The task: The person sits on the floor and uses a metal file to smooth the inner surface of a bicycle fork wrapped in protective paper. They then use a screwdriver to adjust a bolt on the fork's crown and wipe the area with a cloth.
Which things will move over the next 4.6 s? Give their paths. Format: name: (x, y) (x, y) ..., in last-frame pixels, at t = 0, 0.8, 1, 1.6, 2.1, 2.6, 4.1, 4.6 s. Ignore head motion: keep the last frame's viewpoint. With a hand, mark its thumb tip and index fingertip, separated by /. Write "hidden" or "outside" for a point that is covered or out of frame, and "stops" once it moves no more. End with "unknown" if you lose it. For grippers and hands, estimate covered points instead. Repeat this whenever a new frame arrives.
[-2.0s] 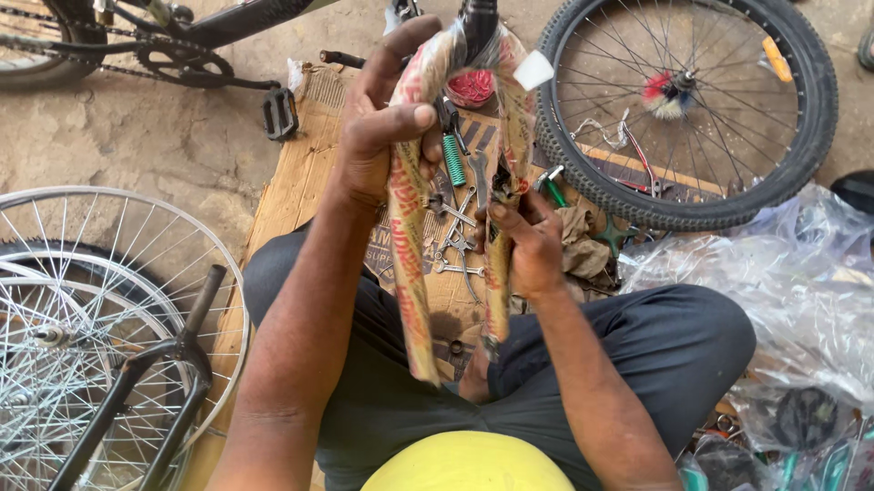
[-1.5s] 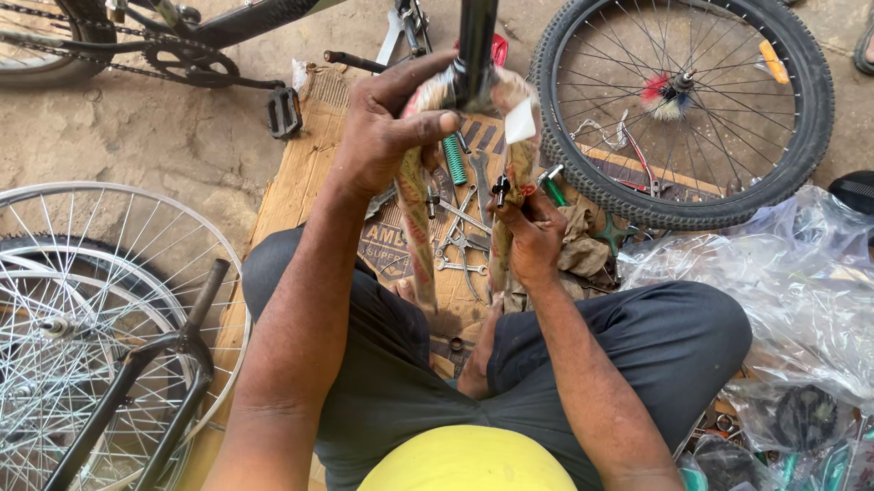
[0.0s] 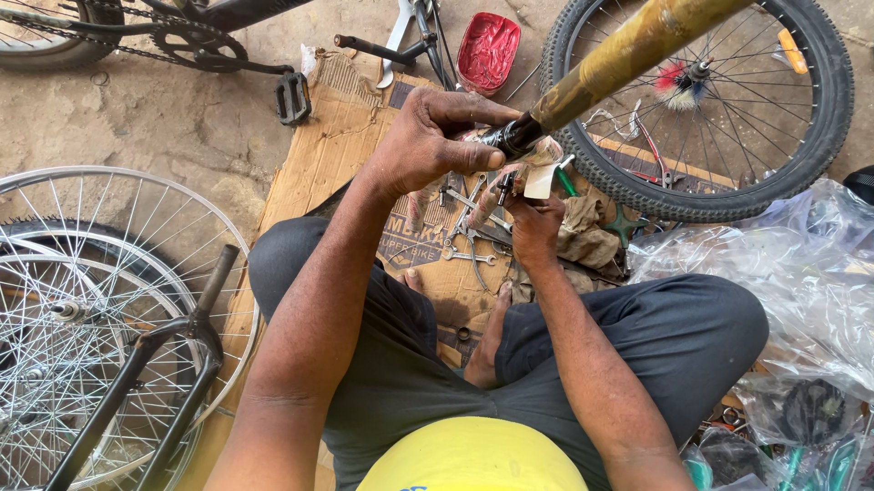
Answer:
bicycle fork wrapped in printed paper: (512, 143) (546, 158) (549, 158) (556, 131) (571, 61) (613, 57) (423, 189) (407, 202)
left hand: (501, 161)/(512, 114) (547, 187)/(553, 135) (548, 188)/(555, 133) (528, 113)/(528, 63) (499, 81)/(493, 85) (515, 108)/(507, 95) (562, 157)/(562, 166) (524, 178)/(573, 193)
right hand: (505, 196)/(508, 185) (495, 204)/(497, 197) (493, 207)/(494, 202) (509, 193)/(499, 182) (489, 233)/(508, 197) (509, 205)/(522, 184) (551, 291)/(580, 266) (545, 288)/(564, 271)

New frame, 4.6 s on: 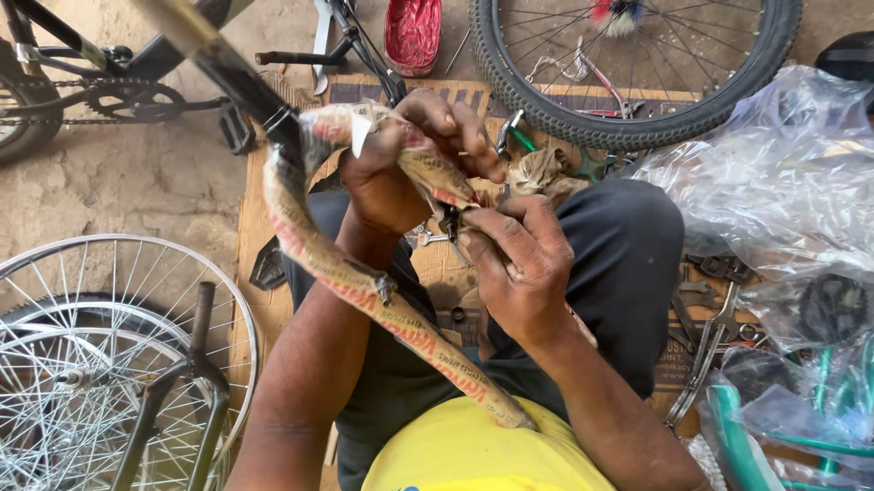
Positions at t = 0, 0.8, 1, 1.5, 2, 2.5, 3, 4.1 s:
bicycle fork wrapped in printed paper: (284, 184) (272, 186) (261, 188) (280, 183) (236, 159) (331, 198) (349, 201) (375, 216)
left hand: (387, 126)/(444, 128) (332, 85)/(419, 116) (286, 92)/(387, 99) (290, 80)/(398, 63) (300, 55)/(354, 71) (347, 99)/(350, 99) (387, 105)/(379, 100) (410, 132)/(400, 118)
right hand: (465, 232)/(472, 209) (461, 252)/(458, 211) (497, 235)/(451, 194) (490, 256)/(460, 183) (421, 208)/(396, 168) (392, 185)/(372, 153) (426, 162)/(421, 148) (430, 177)/(425, 170)

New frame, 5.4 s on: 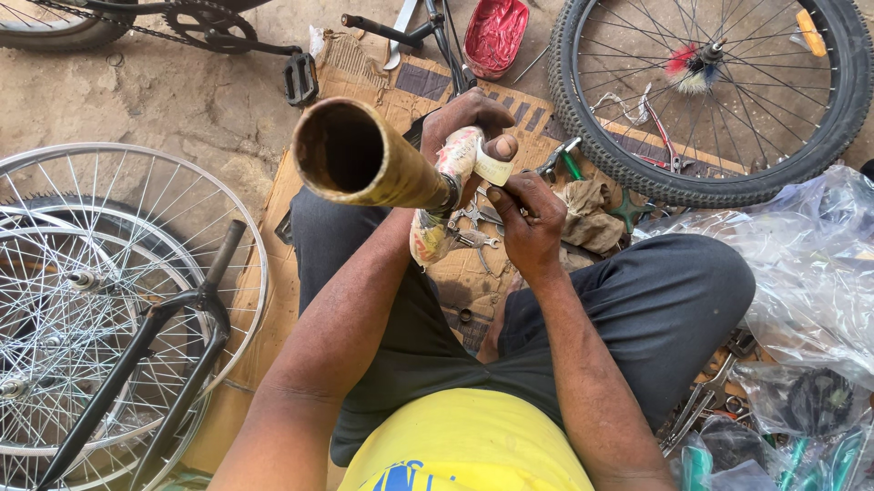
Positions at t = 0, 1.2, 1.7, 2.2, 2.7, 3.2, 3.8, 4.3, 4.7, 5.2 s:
bicycle fork wrapped in printed paper: (437, 202) (400, 181) (366, 167) (312, 158) (342, 154) (323, 145) (335, 82) (456, 145) (461, 149) (475, 158)
long silver spanner: hidden (486, 187) (486, 187) (486, 187) (486, 187) hidden hidden (579, 219) (568, 294) (571, 240)
left hand: (520, 141)/(507, 126) (474, 103)/(488, 99) (427, 80)/(446, 82) (381, 69)/(388, 64) (401, 56)/(413, 57) (380, 51)/(397, 53) (438, 33)/(457, 64) (500, 122)/(508, 124) (515, 120)/(517, 129) (534, 134)/(538, 138)
right hand: (490, 191)/(495, 185) (504, 191)/(507, 178) (539, 177)/(544, 167) (519, 218)/(518, 219) (480, 248)/(483, 240) (476, 224)/(491, 206) (498, 232)/(497, 232) (558, 258)/(563, 247) (562, 296)/(571, 284) (583, 275)/(587, 269)

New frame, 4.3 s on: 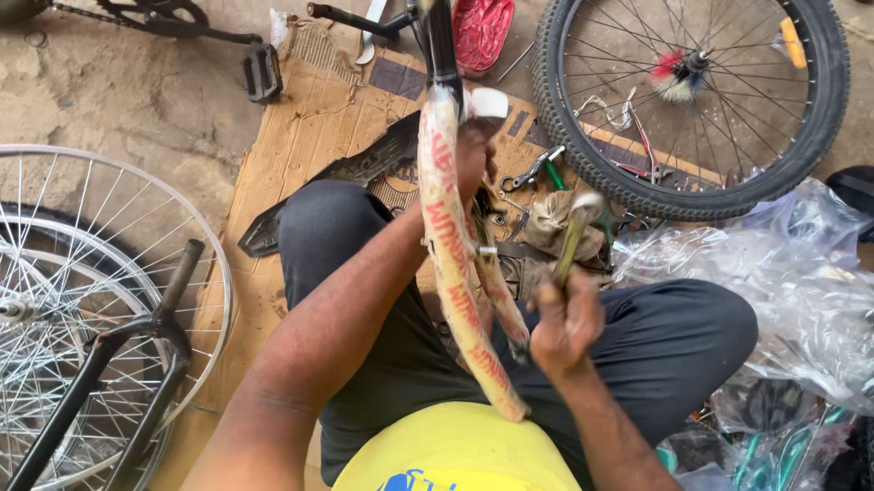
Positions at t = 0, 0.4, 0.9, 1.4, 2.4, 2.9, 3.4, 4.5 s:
bicycle fork wrapped in printed paper: (440, 150) (446, 157) (461, 169) (480, 170) (362, 124) (330, 138) (373, 158) (362, 150)
long silver spanner: (571, 243) (558, 317) (563, 262) (566, 290) (616, 169) (539, 195) (449, 225) (449, 225)
left hand: (486, 129)/(494, 131) (503, 130)/(504, 137) (524, 148)/(527, 150) (527, 153)/(521, 144) (455, 98)/(474, 109) (420, 82)/(429, 95) (450, 94)/(450, 109) (429, 57)/(426, 70)
right hand: (550, 285)/(555, 272) (551, 319)/(560, 306) (570, 295)/(574, 288) (558, 310)/(556, 304) (583, 193)/(569, 207) (428, 245)/(428, 230) (447, 246)/(459, 225) (466, 240)/(465, 243)

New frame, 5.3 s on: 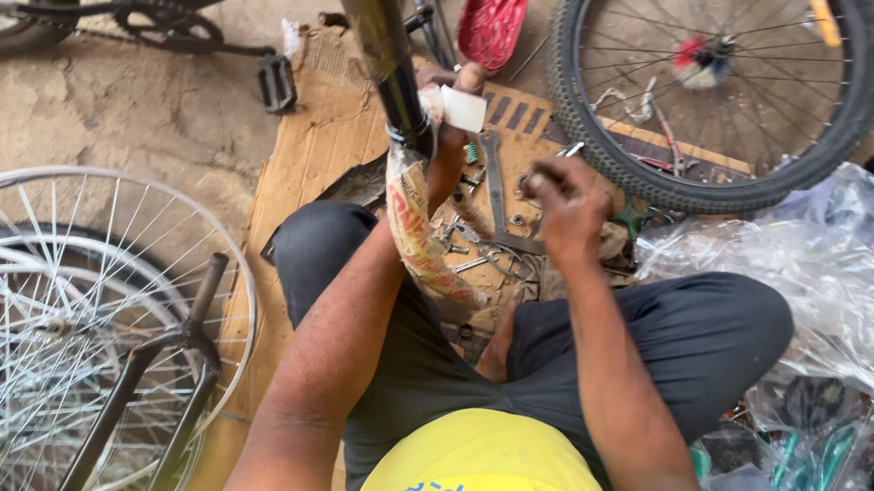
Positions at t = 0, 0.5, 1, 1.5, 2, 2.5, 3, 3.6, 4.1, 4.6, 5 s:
bicycle fork wrapped in printed paper: (410, 164) (439, 179) (450, 178) (461, 178) (443, 177) (451, 185) (459, 185) (462, 188) (463, 192) (438, 176) (439, 177)
small dark bolt: (526, 184) (502, 204) (491, 198) (495, 196) (493, 196) (496, 197) (500, 201) (499, 200) stops
left hand: (475, 73)/(471, 99) (507, 97)/(492, 115) (514, 99)/(497, 113) (524, 102)/(499, 115) (504, 97)/(491, 115) (510, 103)/(494, 115) (520, 104)/(498, 120) (519, 117)/(500, 128) (520, 119)/(503, 125) (493, 99)/(483, 117) (489, 103)/(479, 120)
right hand: (536, 183)/(537, 170) (502, 208)/(505, 200) (500, 206)/(501, 200) (503, 192)/(499, 184) (495, 201)/(499, 187) (504, 196)/(507, 209) (498, 207)/(508, 199) (504, 198)/(511, 218) (510, 196)/(503, 199) (507, 208)/(508, 193) (503, 206)/(506, 201)

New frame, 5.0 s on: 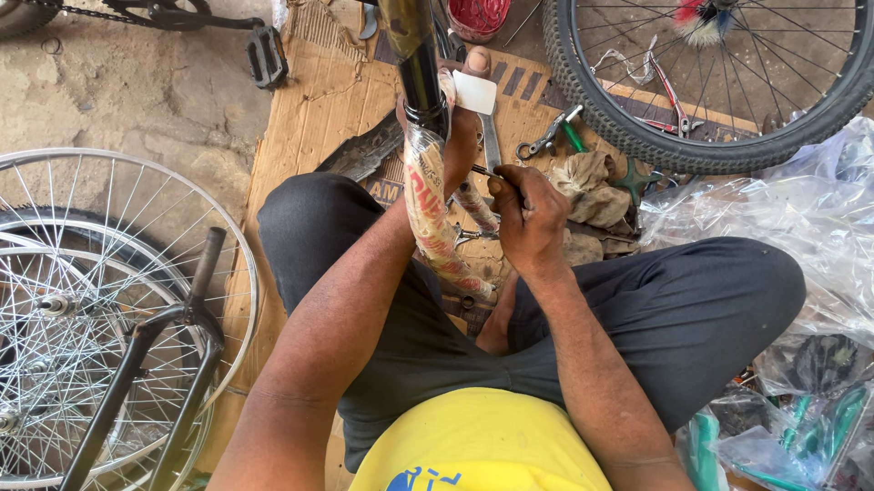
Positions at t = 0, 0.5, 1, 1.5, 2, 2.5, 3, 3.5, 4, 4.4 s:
bicycle fork wrapped in printed paper: (426, 150) (427, 149) (437, 158) (434, 168) (445, 173) (444, 171) (341, 168) (324, 208) (323, 159) (333, 189)
small dark bolt: (483, 170) (483, 176) (483, 181) (483, 186) (485, 188) (486, 189) (528, 59) outside outside outside
left hand: (474, 68)/(466, 87) (480, 72)/(473, 88) (506, 84)/(489, 110) (501, 89)/(488, 107) (507, 94)/(496, 115) (508, 94)/(496, 109) (388, 61)/(389, 58) (366, 106)/(385, 113) (382, 68)/(403, 91) (378, 96)/(386, 87)
right hand: (495, 178)/(498, 173) (492, 171)/(485, 185) (492, 197)/(489, 198) (491, 196)/(499, 187) (489, 191)/(502, 198) (497, 186)/(491, 203) (531, 65)/(533, 57) outside (505, 15)/(496, 7) outside

